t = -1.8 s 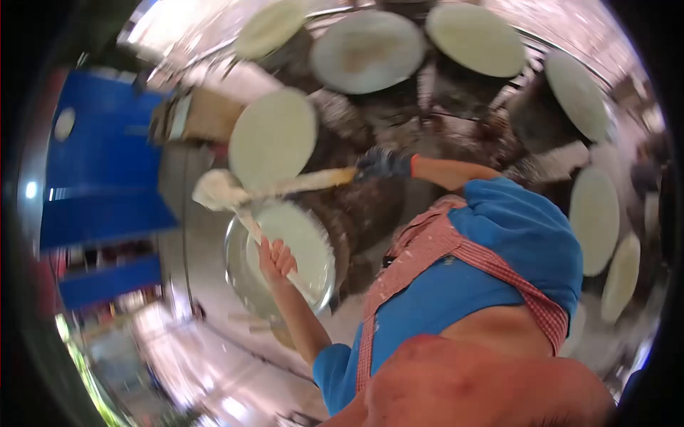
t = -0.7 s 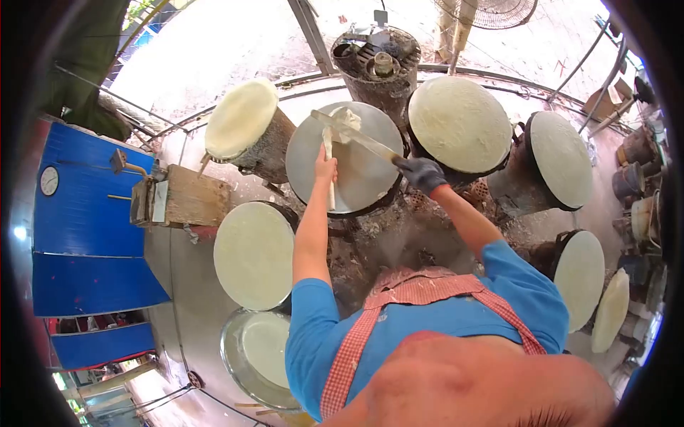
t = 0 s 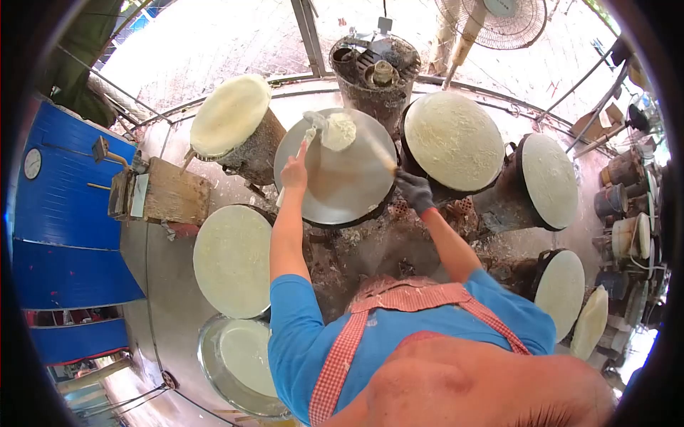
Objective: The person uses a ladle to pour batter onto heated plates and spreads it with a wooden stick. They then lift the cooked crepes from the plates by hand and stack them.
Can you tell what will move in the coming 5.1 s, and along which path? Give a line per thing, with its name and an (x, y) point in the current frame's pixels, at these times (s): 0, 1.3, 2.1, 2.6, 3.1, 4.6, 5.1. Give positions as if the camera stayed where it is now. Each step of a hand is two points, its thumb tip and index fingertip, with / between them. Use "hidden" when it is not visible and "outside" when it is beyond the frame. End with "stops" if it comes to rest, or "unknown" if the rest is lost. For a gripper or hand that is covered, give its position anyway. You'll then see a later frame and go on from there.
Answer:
metal ladle with white handle: (306, 144) (299, 247) (319, 289) (320, 308) (327, 318) (306, 353) (322, 324)
long flat wooden spreading stick: (376, 151) (335, 159) (333, 171) (338, 171) (346, 165) hidden (374, 222)
left hand: (300, 165)/(303, 143) (311, 276)/(295, 259) (343, 303)/(325, 295) (348, 318)/(330, 314) (355, 328)/(335, 323) (320, 371)/(325, 381) (331, 345)/(331, 357)
right hand: (402, 179)/(397, 172) (362, 175)/(363, 169) (379, 166)/(377, 167) (379, 156)/(383, 157) (371, 142)/(377, 145) (398, 235)/(398, 229) (400, 233)/(396, 229)

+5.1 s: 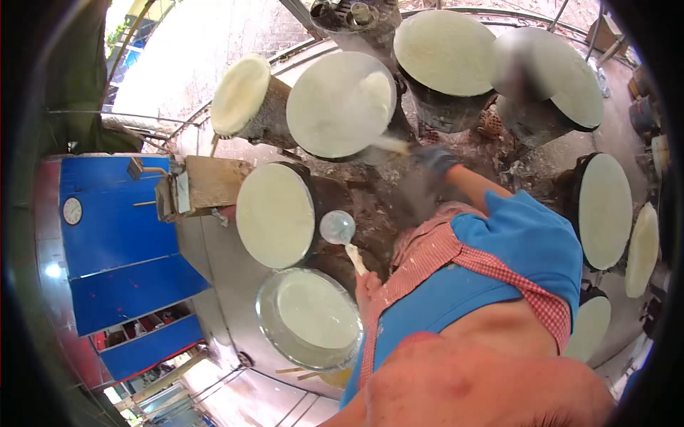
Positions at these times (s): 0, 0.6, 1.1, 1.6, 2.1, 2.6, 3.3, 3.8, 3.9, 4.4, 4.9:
metal ladle with white handle: (352, 252) (368, 229) (346, 253) (340, 238) (323, 153) (357, 188) (461, 200) (456, 196) (450, 199) (413, 176) (418, 163)
long flat wooden spreading stick: (385, 143) (367, 61) (377, 108) (351, 98) (398, 113) (397, 154) (521, 131) (485, 119) (458, 111) (467, 31) (379, 68)
left hand: (364, 273)/(364, 285) (383, 248)/(381, 260) (360, 265)/(360, 275) (343, 248)/(345, 257) (334, 152)/(332, 160) (355, 196)/(361, 187) (455, 208)/(471, 202) (451, 206)/(465, 200) (446, 210)/(459, 204) (411, 187)/(417, 179) (414, 177)/(419, 172)
right hand: (412, 149)/(409, 147) (384, 68)/(382, 66) (398, 121)/(400, 122) (395, 101)/(393, 95) (423, 126)/(419, 117) (434, 177)/(433, 157) (553, 178)/(555, 167) (530, 160)/(530, 154) (509, 149)/(508, 146) (470, 52)/(473, 53) (440, 70)/(441, 70)

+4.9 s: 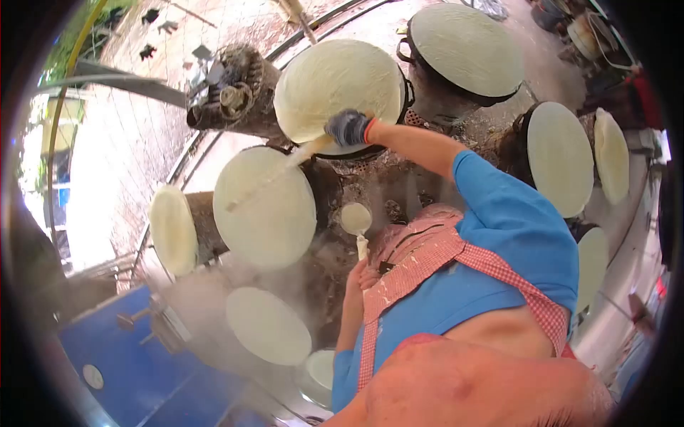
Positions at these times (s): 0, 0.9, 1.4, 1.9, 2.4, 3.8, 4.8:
metal ladle with white handle: (361, 243) (476, 192) (532, 195) (512, 217) (486, 244) (517, 235) (480, 244)
long flat wooden spreading stick: (278, 171) (643, 118) (625, 206) (596, 221) (544, 248) hidden (615, 148)
thin round crepe: (339, 94) (574, 64) (581, 144) (581, 144) (581, 144) (581, 144) hidden
thin round crepe: (560, 158) (560, 158) (560, 158) (560, 158) (560, 158) (620, 128) (611, 159)
left hand: (364, 258)/(366, 252) (472, 204)/(480, 206) (530, 207)/(529, 205) (501, 226)/(513, 228) (475, 250)/(486, 253) (511, 243)/(520, 241) (476, 253)/(485, 247)
right hand: (337, 135)/(338, 133) (629, 114)/(626, 114) (614, 198)/(611, 202) (584, 258)/(583, 260) (543, 293)/(552, 286) (657, 166)/(653, 166) (606, 171)/(607, 176)

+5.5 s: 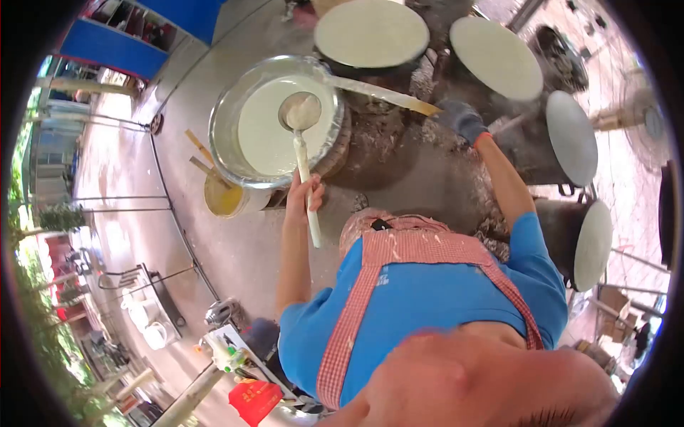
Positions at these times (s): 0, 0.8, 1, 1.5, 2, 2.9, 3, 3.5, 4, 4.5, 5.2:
metal ladle with white handle: (300, 152) (214, 101) (116, 70) (227, 65) (531, 143) (598, 110) (595, 90) (536, 97) (537, 97) (527, 111) (502, 111)
long flat wooden spreading stick: (379, 94) (312, 96) (229, 8) (333, 69) (524, 202) (588, 166) (594, 169) (584, 137) (593, 164) (575, 135) (575, 124)
left hand: (309, 182)/(310, 179) (218, 104)/(215, 120) (122, 79)/(123, 76) (230, 82)/(227, 94) (524, 137)/(534, 147) (586, 115)/(597, 106) (583, 97)/(595, 87) (522, 104)/(528, 93) (527, 110)/(532, 95) (525, 129)/(521, 113) (505, 134)/(496, 117)
right hand: (435, 122)/(437, 114) (340, 110)/(351, 101) (298, 29)/(300, 12) (384, 113)/(389, 108) (523, 262)/(525, 262) (574, 188)/(576, 189) (582, 180)/(580, 180) (574, 166)/(576, 171) (579, 174)/(578, 173) (579, 172)/(576, 169) (586, 163)/(585, 162)

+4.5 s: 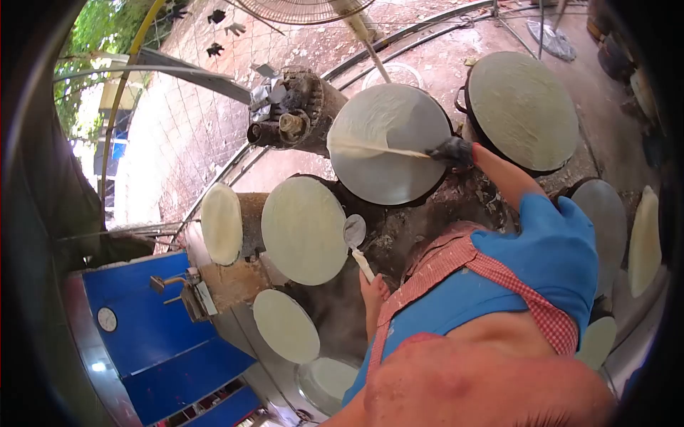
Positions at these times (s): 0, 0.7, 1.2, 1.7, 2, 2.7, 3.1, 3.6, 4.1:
metal ladle with white handle: (361, 259) (362, 289) (361, 305) (341, 317) (338, 331) (339, 330) (351, 309) (377, 289) (351, 296)
long flat wooden spreading stick: (385, 149) (370, 147) (386, 166) (402, 219) (430, 214) (401, 212) (442, 192) (421, 107) (438, 161)
left hand: (380, 276)/(364, 264) (383, 298)/(368, 293) (380, 313)/(366, 308) (355, 333)/(347, 321) (353, 350)/(343, 336) (351, 351)/(347, 336) (359, 332)/(357, 319) (388, 313)/(386, 297) (359, 308)/(358, 317)
right hand: (432, 149)/(429, 152) (420, 130)/(419, 130) (444, 136)/(434, 138) (437, 254)/(437, 238) (450, 257)/(448, 244) (427, 232)/(428, 223) (454, 223)/(454, 216) (448, 140)/(451, 135) (447, 195)/(445, 194)

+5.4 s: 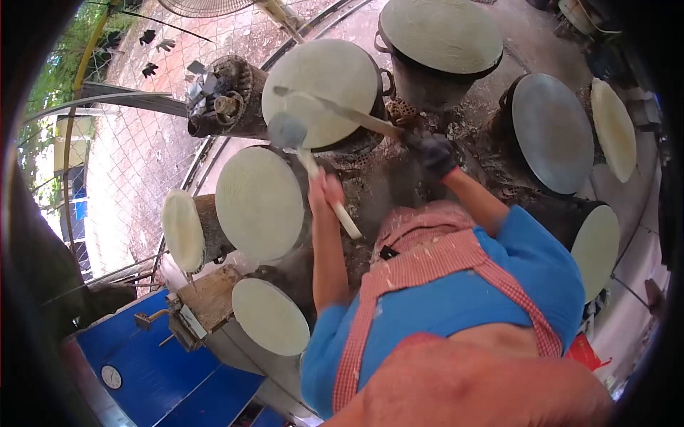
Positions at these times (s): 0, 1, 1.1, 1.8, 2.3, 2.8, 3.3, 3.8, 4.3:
metal ladle with white handle: (308, 163) (414, 34) (411, 33) (397, 40) (357, 78) (368, 302) (366, 383) (359, 396) outside
long flat wooden spreading stick: (342, 111) (465, 52) (451, 52) (428, 55) (440, 54) (351, 194) (335, 363) (357, 367) outside
left hand: (318, 170)/(322, 182) (425, 35)/(420, 38) (423, 38)/(417, 38) (404, 43)/(399, 48) (354, 97)/(360, 88) (373, 302)/(382, 313) (374, 381)/(368, 380) (358, 395)/(364, 398) outside
right hand: (411, 145)/(405, 133) (483, 94)/(480, 91) (473, 92)/(472, 89) (453, 97)/(452, 93) (472, 98)/(477, 91) (414, 189)/(412, 187) (333, 349)/(329, 343) (369, 358)/(365, 348) (315, 416)/(304, 408)

